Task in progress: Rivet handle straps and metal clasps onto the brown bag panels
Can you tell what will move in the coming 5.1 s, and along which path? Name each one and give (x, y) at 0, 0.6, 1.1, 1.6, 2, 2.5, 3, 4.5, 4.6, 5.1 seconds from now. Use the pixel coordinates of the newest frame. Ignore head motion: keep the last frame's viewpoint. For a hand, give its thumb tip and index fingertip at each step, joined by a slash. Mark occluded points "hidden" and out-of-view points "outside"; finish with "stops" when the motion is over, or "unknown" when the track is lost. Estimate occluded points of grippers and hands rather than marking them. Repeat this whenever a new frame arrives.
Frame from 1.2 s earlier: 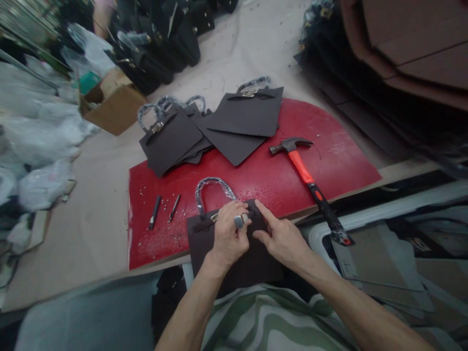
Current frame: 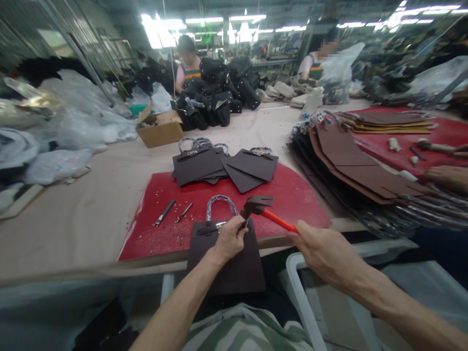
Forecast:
claw hammer with orange and black handle: (287, 226) (291, 214) (282, 211) stops
cross-shaped metal punch: (244, 222) (248, 219) (246, 217) (106, 211) (111, 224) stops
flat dark metal punch: (165, 213) (165, 213) (165, 213) (165, 213) (165, 213) (165, 213) (165, 213) (164, 208) (160, 208) (190, 219)
left hand: (243, 229)/(248, 226) (244, 228)/(249, 228) (243, 224)/(247, 221) (120, 219)/(115, 227) (173, 222)/(172, 222) (199, 226)/(194, 232) (205, 226)/(203, 226) (163, 216)/(158, 220) (161, 216)/(158, 218) (197, 223)/(195, 218)
right hand: (297, 227)/(310, 241) (293, 216)/(304, 230) (244, 234)/(242, 217) (241, 235)/(241, 218) (241, 229)/(237, 222) (240, 222)/(242, 225) (240, 221)/(240, 219) (228, 249)/(224, 226) stops

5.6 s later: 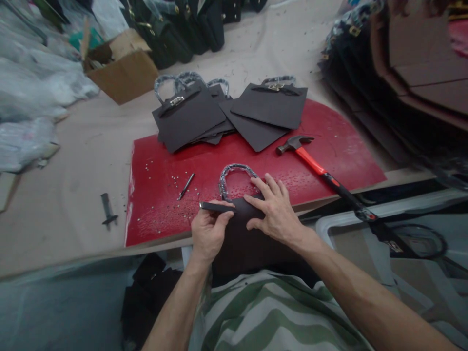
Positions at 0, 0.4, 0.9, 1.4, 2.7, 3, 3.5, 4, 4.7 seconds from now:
brown bag panel with handle: (250, 237) (251, 236) (252, 238) (250, 240) (259, 241) (260, 238) (256, 236) stops
flat dark metal punch: (217, 207) (226, 211) (229, 217) (226, 221) (226, 212) (223, 211) (226, 209) (231, 216) (238, 215)
left hand: (230, 210)/(226, 206) (235, 214)/(233, 209) (235, 217)/(233, 212) (236, 220)/(235, 215) (233, 207)/(231, 205) (233, 206)/(230, 204) (234, 209)/(232, 205) (237, 215)/(233, 210) (238, 213)/(239, 209)
right hand: (248, 224)/(245, 197) (247, 221)/(244, 197) (248, 222)/(245, 198) (247, 223)/(244, 201) (255, 213)/(253, 192) (253, 214)/(251, 190) (250, 224)/(245, 196) stops

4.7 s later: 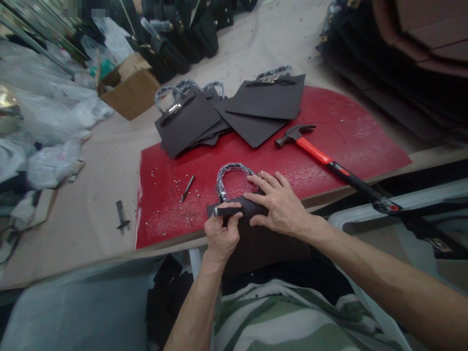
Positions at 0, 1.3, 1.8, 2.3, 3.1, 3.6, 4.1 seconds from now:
claw hammer with orange and black handle: (328, 162) (327, 163) (350, 148) (359, 199) (319, 181) stops
flat dark metal punch: (227, 212) (232, 205) (236, 203) (238, 203) (234, 208) stops
right hand: (252, 221)/(245, 194) (332, 169)/(338, 164) (339, 159)/(343, 178) (338, 211)/(361, 225) (272, 205)/(265, 186) (259, 216)/(252, 193) (258, 217)/(251, 192)

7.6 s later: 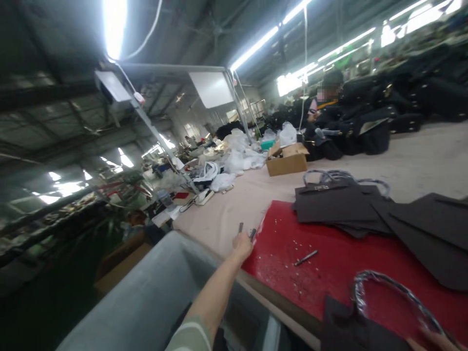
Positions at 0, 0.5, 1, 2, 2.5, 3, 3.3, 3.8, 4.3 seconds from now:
thin round hole punch: (306, 257) (306, 257) (306, 257) (342, 285) (379, 327) (385, 334) (392, 343) outside (399, 346)
left hand: (252, 238)/(249, 240) (285, 253)/(283, 244) (281, 244)/(281, 248) (348, 289)/(338, 276) (383, 336)/(387, 338) (387, 341)/(394, 348) (390, 349)/outside outside outside

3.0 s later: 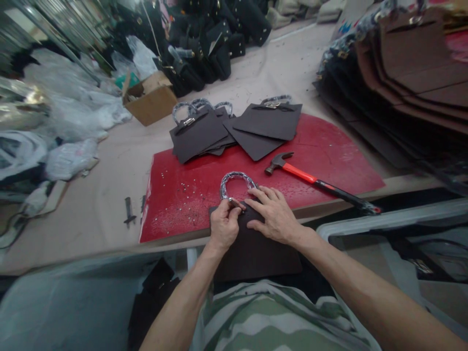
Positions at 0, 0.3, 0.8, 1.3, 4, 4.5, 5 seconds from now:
claw hammer with orange and black handle: (313, 180) (313, 180) (317, 209) (332, 185) (302, 176) stops
thin round hole punch: (236, 204) (239, 206) (239, 211) (239, 207) hidden (210, 188) (199, 191)
right hand: (249, 222)/(245, 201) (278, 195)/(275, 183) (304, 200)/(310, 210) (310, 213)/(326, 224) (289, 103)/(297, 102) unknown

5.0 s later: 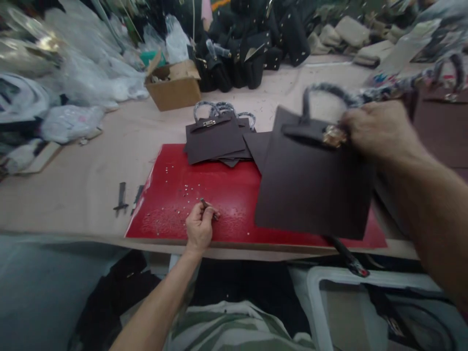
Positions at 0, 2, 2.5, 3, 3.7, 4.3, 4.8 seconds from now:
cross-shaped metal punch: (121, 198) (121, 198) (120, 195) (106, 190) (184, 209) (193, 221) (197, 227)
thin round hole punch: (207, 207) hidden hidden hidden (116, 201) stops
left hand: (210, 206)/(211, 209) (116, 194)/(112, 202) (126, 187)/(113, 191) (123, 190)/(118, 196) (197, 215)/(198, 211) (206, 225)/(205, 221) (210, 229)/(208, 225)

